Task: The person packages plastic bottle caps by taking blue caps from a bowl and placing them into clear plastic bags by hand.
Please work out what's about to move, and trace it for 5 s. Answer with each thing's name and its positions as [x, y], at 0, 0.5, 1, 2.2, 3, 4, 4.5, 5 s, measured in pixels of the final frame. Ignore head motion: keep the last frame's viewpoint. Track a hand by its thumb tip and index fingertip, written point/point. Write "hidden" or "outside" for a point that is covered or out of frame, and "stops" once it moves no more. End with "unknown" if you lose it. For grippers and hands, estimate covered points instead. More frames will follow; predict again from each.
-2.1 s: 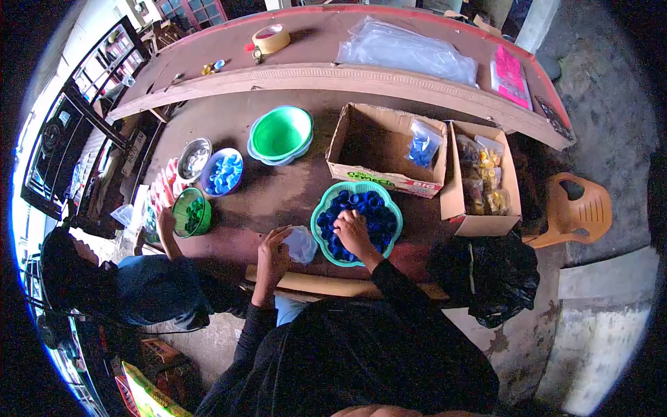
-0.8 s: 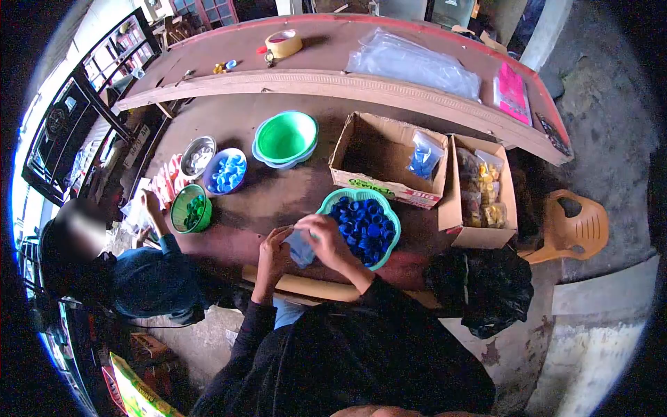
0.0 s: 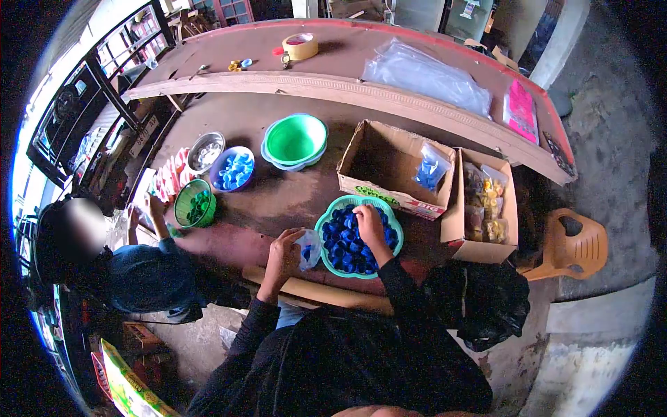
left hand: [295, 245]/[303, 231] [284, 248]/[292, 238] [289, 257]/[295, 245] [294, 254]/[299, 237] [297, 255]/[301, 237] [288, 257]/[292, 239] [292, 258]/[297, 241] [290, 258]/[296, 245]
right hand: [359, 213]/[356, 210] [315, 260]/[306, 249] [375, 222]/[375, 214] [350, 223]/[353, 221] [336, 238]/[339, 234] [330, 240]/[330, 236] [335, 231]/[332, 224] [353, 221]/[356, 217]

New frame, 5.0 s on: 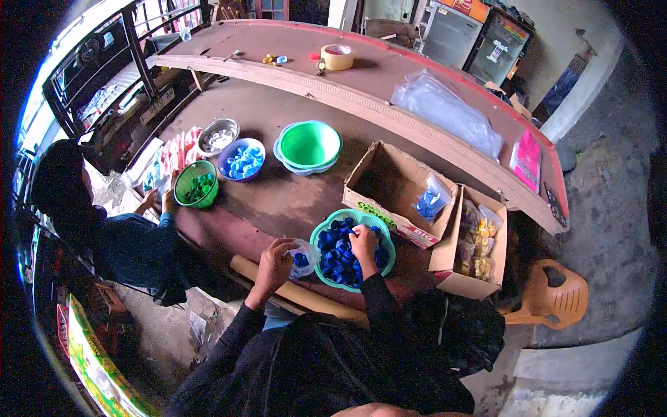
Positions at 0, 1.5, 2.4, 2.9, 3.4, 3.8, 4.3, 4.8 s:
clear plastic bag for blue caps: [302, 259] [339, 294] [381, 316] [386, 309] [356, 282] [340, 280] [358, 287] [348, 291]
left hand: [288, 256]/[296, 245] [321, 316]/[329, 295] [347, 322]/[361, 305] [345, 324]/[364, 309] [326, 314]/[339, 295] [308, 316]/[325, 297] [331, 314]/[340, 298] [327, 317]/[340, 300]
right hand: [350, 234]/[354, 231] [362, 269]/[372, 270] [416, 313]/[421, 288] [423, 286]/[428, 283] [410, 287]/[418, 260] [369, 287]/[377, 256] [392, 284]/[402, 278] [390, 272]/[385, 269]

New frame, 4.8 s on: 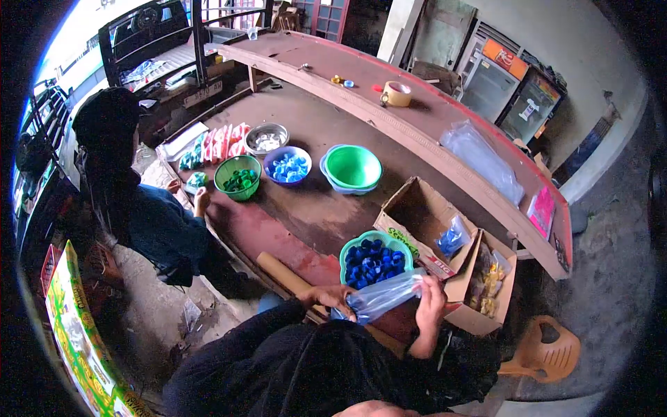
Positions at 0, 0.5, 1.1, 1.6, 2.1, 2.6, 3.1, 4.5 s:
clear plastic bag for blue caps: [379, 297] [393, 298] [376, 282] [371, 289] [372, 278] [375, 282] stops
left hand: [352, 320]/[364, 308] [363, 319]/[377, 304] [323, 304]/[343, 292] [336, 312]/[348, 296] [345, 307]/[357, 291] [359, 294]/[360, 294] [351, 296]/[354, 297] [364, 279]/[370, 293]
right hand: [424, 282]/[419, 279] [447, 277]/[449, 274] [461, 279]/[456, 277] [410, 264]/[411, 269] [414, 277]/[418, 260] [407, 271]/[398, 263] [451, 262]/[444, 253] [407, 274]/[404, 261]

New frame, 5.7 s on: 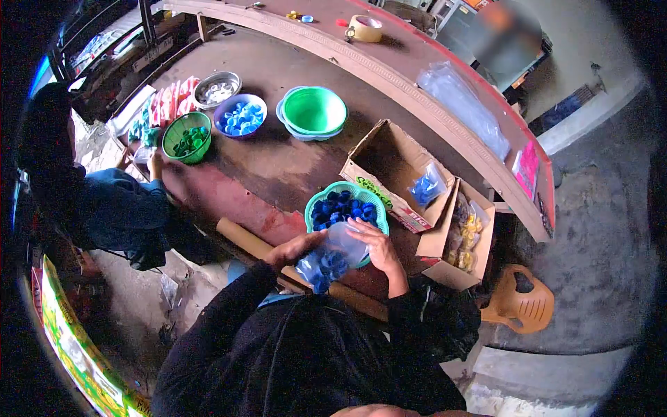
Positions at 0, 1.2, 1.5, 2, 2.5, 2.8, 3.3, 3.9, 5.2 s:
clear plastic bag for blue caps: [331, 257] [329, 250] [321, 250] [322, 256] [328, 256] [333, 254] [331, 255] [350, 237] [342, 234]
left hand: [326, 233]/[341, 240] [321, 237]/[330, 239] [316, 241]/[323, 238] [313, 247]/[325, 244] [319, 247]/[330, 243] [332, 251]/[339, 254] [332, 245]/[336, 244] [348, 227]/[351, 228] [342, 212]/[342, 208]
right hand: [365, 240]/[348, 231] [343, 246]/[345, 235] [336, 249]/[338, 240] [338, 257]/[339, 241] [339, 255]/[338, 244] [349, 251]/[345, 242] [346, 251]/[347, 245] [361, 232]/[359, 225] [371, 229]/[365, 221]

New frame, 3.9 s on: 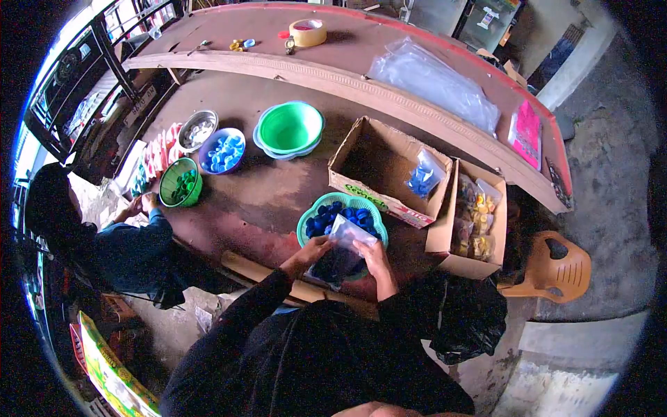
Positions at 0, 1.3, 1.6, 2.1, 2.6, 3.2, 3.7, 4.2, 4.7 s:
clear plastic bag for blue caps: [342, 250] [326, 254] [325, 254] [327, 259] [328, 261] [358, 244] [332, 238] [329, 251] [395, 202]
left hand: [334, 243]/[341, 241] [329, 227]/[329, 223] [329, 231]/[331, 220] [327, 236]/[329, 233] [325, 237]/[328, 234] [347, 243]/[351, 246] [335, 239]/[341, 231] [336, 261]/[337, 267] [297, 254]/[296, 240]
right hand: [353, 243]/[352, 236] [362, 238]/[354, 232] [352, 243]/[357, 230] [354, 246]/[354, 244] [346, 263]/[338, 245] [369, 251]/[365, 246] [363, 250]/[369, 237] [346, 262]/[345, 256] [404, 211]/[412, 199]

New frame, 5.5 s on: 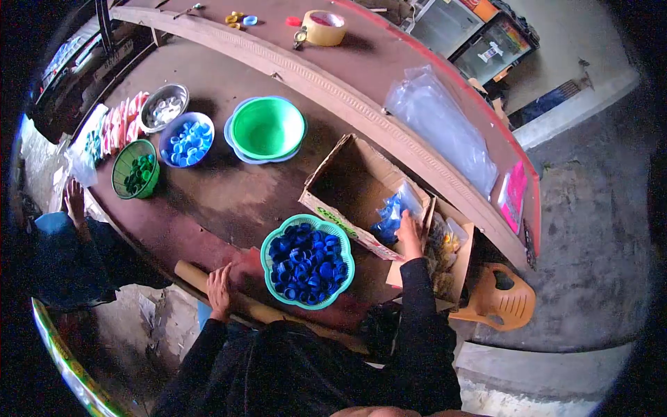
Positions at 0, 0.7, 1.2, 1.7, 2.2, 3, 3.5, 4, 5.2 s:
clear plastic bag for blue caps: [390, 223] [391, 222] [389, 222] [388, 224] [394, 236] stops
left hand: [230, 281]/[228, 264] [227, 281]/[228, 263] [226, 280]/[227, 263] [228, 281]/[228, 264] [239, 288]/[234, 291] unknown
right hand: [395, 231]/[404, 215] [388, 218]/[396, 215] [389, 213]/[398, 214] [392, 234]/[394, 228] [349, 308]/[351, 303] [333, 335]/[338, 328] [341, 341]/[345, 334] [332, 335]/[337, 327] [336, 318]/[345, 311]

